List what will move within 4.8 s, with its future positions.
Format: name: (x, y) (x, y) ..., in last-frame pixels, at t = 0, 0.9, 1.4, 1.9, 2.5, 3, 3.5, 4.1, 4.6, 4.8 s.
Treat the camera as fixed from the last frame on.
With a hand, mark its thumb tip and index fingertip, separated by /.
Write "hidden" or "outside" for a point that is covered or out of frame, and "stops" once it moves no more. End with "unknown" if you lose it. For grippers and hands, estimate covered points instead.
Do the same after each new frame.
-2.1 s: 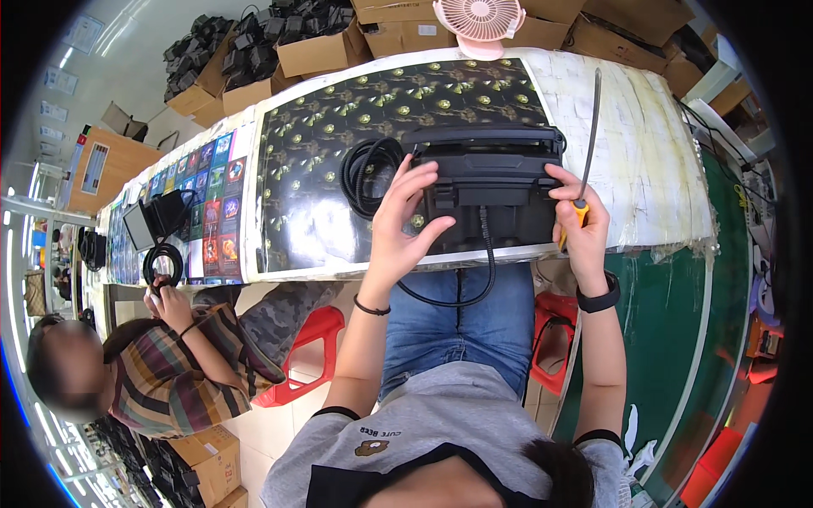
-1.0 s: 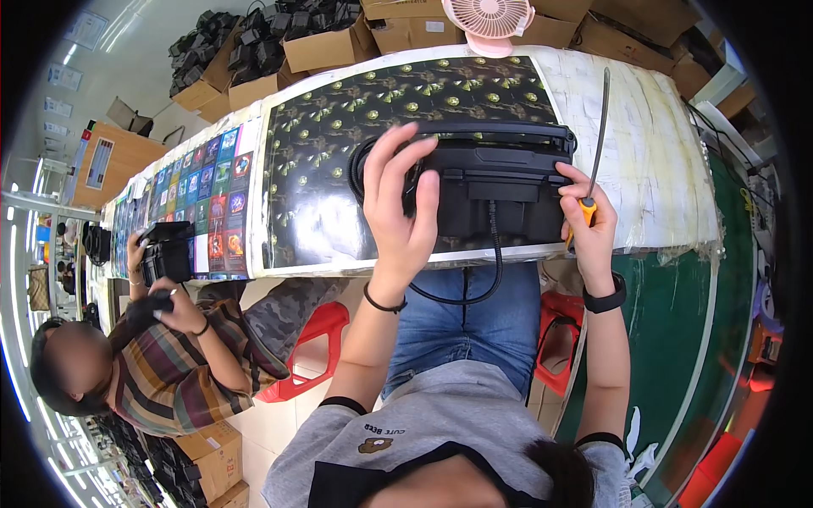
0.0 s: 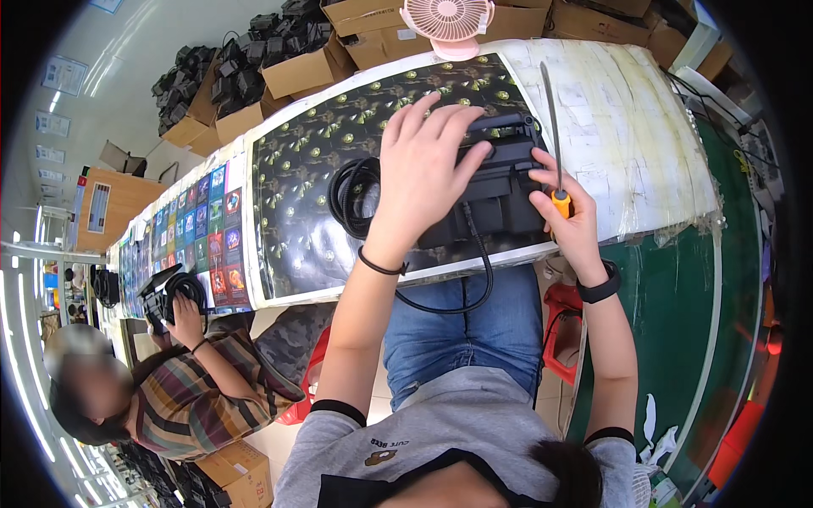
black plastic device with coiled power cable: (473, 180) (467, 162) (468, 161) (459, 158) (411, 144) (401, 139) (405, 135) stops
long screwdriver with yellow handle: (560, 189) (558, 177) (557, 178) (565, 175) (561, 177) (517, 201) (502, 197) (524, 177) (517, 184) (515, 185)
left hand: (484, 140)/(477, 108) (467, 116)/(486, 92) (530, 111)/(531, 89) (565, 166)/(562, 130) (486, 101)/(476, 68) (381, 108)/(372, 82) (405, 116)/(370, 81) (405, 147)/(370, 80) (419, 130)/(376, 82) (420, 119)/(375, 78)
right hand: (533, 193)/(529, 171) (541, 175)/(533, 168) (541, 175)/(533, 171) (551, 170)/(543, 169) (549, 170)/(538, 163) (521, 217)/(517, 173) (510, 212)/(502, 184) (523, 196)/(526, 170) (518, 200)/(520, 173) (516, 202)/(519, 175)

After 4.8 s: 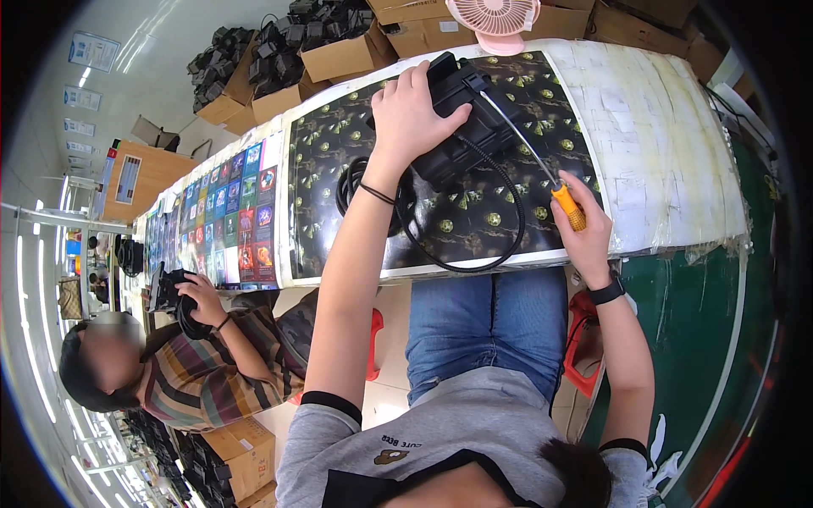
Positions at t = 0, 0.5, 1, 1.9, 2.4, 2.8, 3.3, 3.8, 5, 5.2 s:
black plastic device with coiled power cable: (451, 122) (456, 122) (456, 120) (452, 121) (454, 119) (457, 120) (458, 122) (454, 121) (494, 177) (495, 175)
long screwdriver with yellow handle: (556, 185) (552, 186) (540, 193) (528, 208) (532, 205) (532, 211) (526, 220) (526, 215) (594, 153) (583, 148)
left hand: (465, 110)/(422, 65) (426, 75)/(421, 67) (426, 75)/(421, 68) (414, 90)/(407, 72) (419, 87)/(411, 72) (426, 86)/(420, 73) (424, 86)/(420, 74) (414, 89)/(413, 75) (477, 149)/(480, 137) (479, 146)/(485, 139)
right hand: (556, 203)/(562, 175) (562, 208)/(580, 189) (553, 216)/(546, 198) (548, 219)/(538, 209) (547, 236)/(529, 217) (552, 220)/(546, 215) (541, 243)/(533, 234) (535, 243)/(527, 231) (577, 171)/(571, 154) (558, 172)/(561, 158)

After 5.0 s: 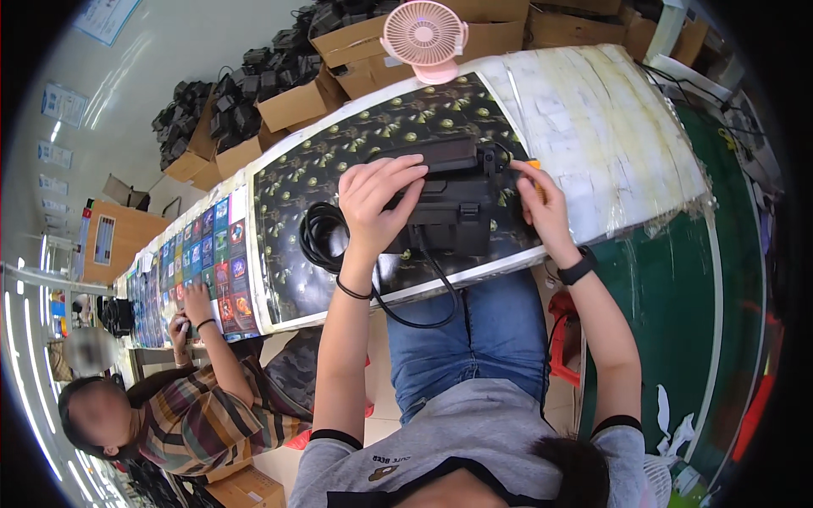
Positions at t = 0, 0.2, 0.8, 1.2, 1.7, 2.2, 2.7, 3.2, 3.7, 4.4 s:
black plastic device with coiled power cable: (434, 201) (440, 199) (445, 202) (434, 210) (358, 233) (254, 229) (235, 234) stops
long screwdriver with yellow handle: (532, 159) (522, 157) (542, 156) (536, 149) (519, 152) (507, 161) (502, 163) (477, 177) (466, 177) (462, 156)
left hand: (418, 178)/(418, 167) (419, 176)/(422, 168) (429, 177)/(433, 173) (472, 240)/(478, 232) (414, 250)/(415, 231) (261, 205)/(234, 193) (437, 142)/(434, 140) (460, 170)/(463, 165) (480, 188)/(472, 180) (470, 170)/(449, 145)
right hand: (519, 179)/(512, 165) (501, 184)/(503, 171) (508, 180)/(515, 182) (521, 172)/(520, 176) (514, 178)/(506, 166) (515, 182)/(506, 174) (518, 182)/(510, 176) (512, 192)/(505, 182) (483, 232)/(473, 206) (493, 213)/(475, 192)

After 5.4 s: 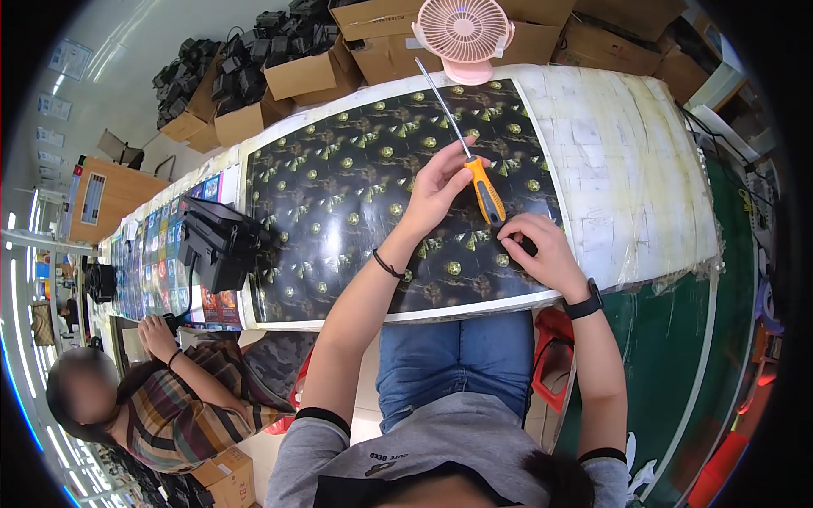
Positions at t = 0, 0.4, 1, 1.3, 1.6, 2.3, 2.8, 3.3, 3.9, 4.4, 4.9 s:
long screwdriver with yellow handle: (471, 157) (468, 157) (459, 150) (467, 153) (482, 154) (483, 156) (483, 157) (479, 159) (480, 159) (473, 163) (461, 171)
left hand: (470, 170)/(471, 137) (468, 168)/(468, 134) (456, 159)/(460, 126) (462, 163)/(468, 132) (477, 176)/(483, 140) (477, 202)/(483, 141) (476, 203)/(484, 142) (474, 204)/(482, 142) (475, 206)/(483, 143) (477, 210)/(486, 145) (484, 207)/(487, 148)
right hand: (507, 242)/(506, 234) (507, 244)/(507, 237) (498, 218)/(501, 204) (471, 215)/(479, 189) (469, 215)/(481, 186) (469, 216)/(479, 181) (471, 216)/(479, 180) (470, 218)/(477, 179) (467, 224)/(483, 185) (468, 219)/(494, 190) (481, 207)/(505, 185)

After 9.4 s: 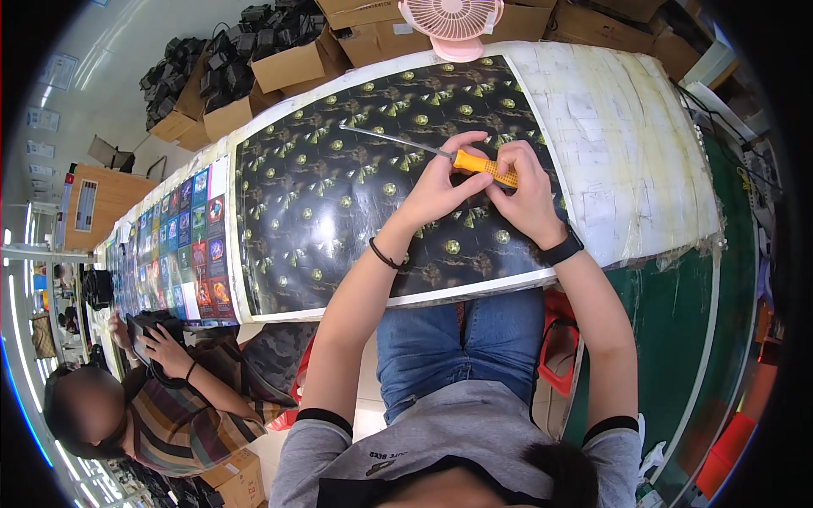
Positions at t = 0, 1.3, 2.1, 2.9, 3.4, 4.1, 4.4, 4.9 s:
left hand: (488, 179)/(484, 136) (480, 181)/(483, 135) (475, 176)/(476, 136) (476, 169)/(477, 141) (476, 172)/(476, 141) (481, 175)/(482, 144) (480, 177)/(483, 145) (477, 181)/(483, 143)
right hand: (490, 177)/(505, 164) (489, 180)/(503, 166) (482, 179)/(493, 156) stops

